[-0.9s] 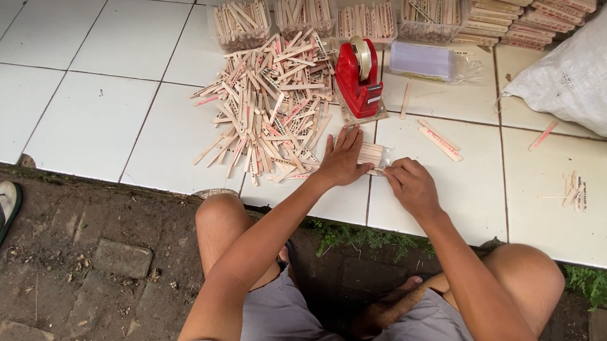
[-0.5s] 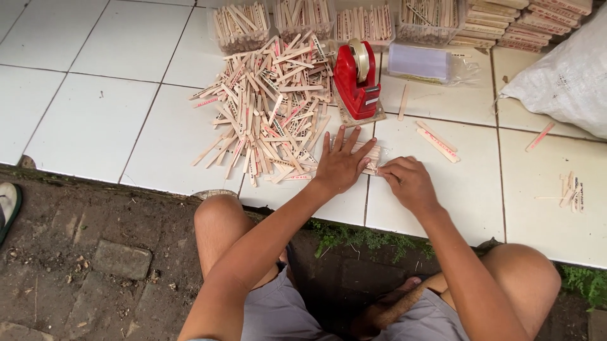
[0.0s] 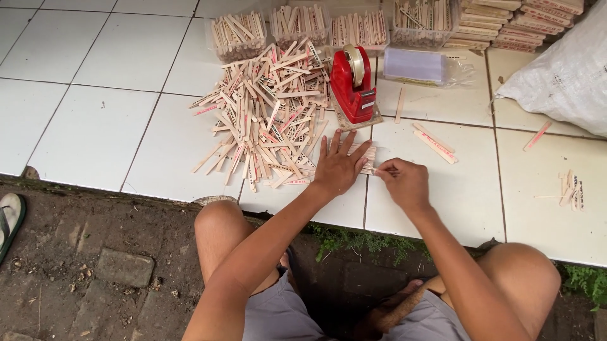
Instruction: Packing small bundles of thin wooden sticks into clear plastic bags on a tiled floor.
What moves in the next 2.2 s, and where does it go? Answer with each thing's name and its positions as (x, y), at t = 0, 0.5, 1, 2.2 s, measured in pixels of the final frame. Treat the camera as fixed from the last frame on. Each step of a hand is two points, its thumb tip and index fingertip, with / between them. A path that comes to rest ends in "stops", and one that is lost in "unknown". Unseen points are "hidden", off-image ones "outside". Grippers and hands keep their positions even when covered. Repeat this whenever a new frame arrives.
thin wooden stick: (434, 138) (434, 138) (437, 128) (383, 170)
right hand: (378, 173)/(379, 169) (435, 140)/(437, 127) (442, 137)/(442, 134) (383, 173)/(381, 170)

